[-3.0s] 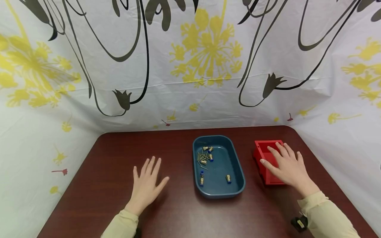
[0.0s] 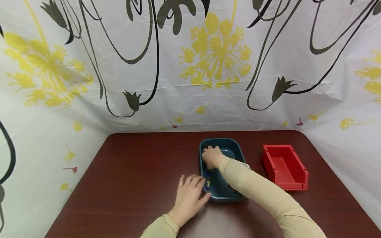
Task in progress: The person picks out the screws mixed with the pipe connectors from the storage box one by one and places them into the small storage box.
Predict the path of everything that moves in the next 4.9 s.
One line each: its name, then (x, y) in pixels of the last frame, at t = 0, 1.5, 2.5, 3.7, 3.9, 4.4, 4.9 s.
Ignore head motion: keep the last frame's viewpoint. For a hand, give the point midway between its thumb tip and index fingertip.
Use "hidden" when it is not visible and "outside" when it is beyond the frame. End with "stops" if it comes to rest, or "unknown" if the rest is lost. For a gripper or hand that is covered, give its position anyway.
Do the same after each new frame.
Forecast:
right hand: (212, 166) (211, 166) (215, 163) (235, 153) (241, 152) (259, 149) (276, 151)

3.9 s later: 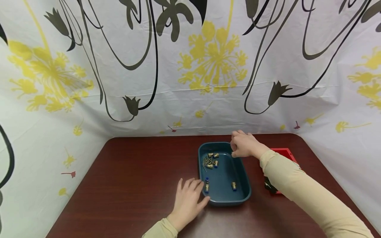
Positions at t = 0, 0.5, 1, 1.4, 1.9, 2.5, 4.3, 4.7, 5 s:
right hand: (238, 154) (256, 152) (272, 154) (279, 157) (278, 161) (278, 166) unknown

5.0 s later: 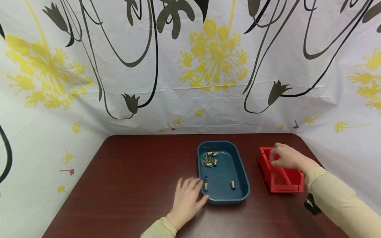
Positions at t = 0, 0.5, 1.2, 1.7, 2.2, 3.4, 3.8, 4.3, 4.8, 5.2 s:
right hand: (276, 163) (252, 153) (225, 150) (212, 154) (208, 160) (206, 165) stops

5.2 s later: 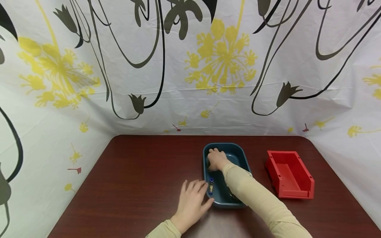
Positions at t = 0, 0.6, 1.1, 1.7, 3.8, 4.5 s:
small metal screw: hidden hidden hidden (219, 155) (268, 152) (281, 158)
right hand: (212, 167) (216, 165) (218, 162) (226, 160) (277, 157) (288, 163)

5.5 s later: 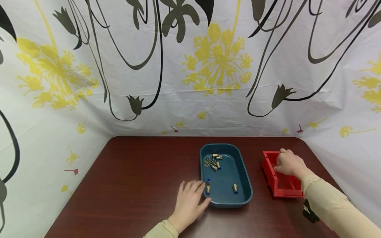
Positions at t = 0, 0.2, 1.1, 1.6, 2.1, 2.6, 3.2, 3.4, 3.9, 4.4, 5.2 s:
right hand: (280, 169) (281, 171) (281, 177) (279, 178) (282, 176) (281, 162) (262, 151) (253, 150) (234, 150) (222, 153) (214, 157)

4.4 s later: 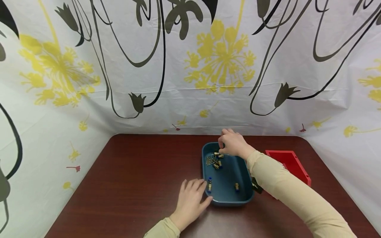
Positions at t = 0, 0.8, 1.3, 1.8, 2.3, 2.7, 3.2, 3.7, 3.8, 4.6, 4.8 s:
right hand: (224, 152) (216, 156) (215, 159) (216, 160) (217, 160) stops

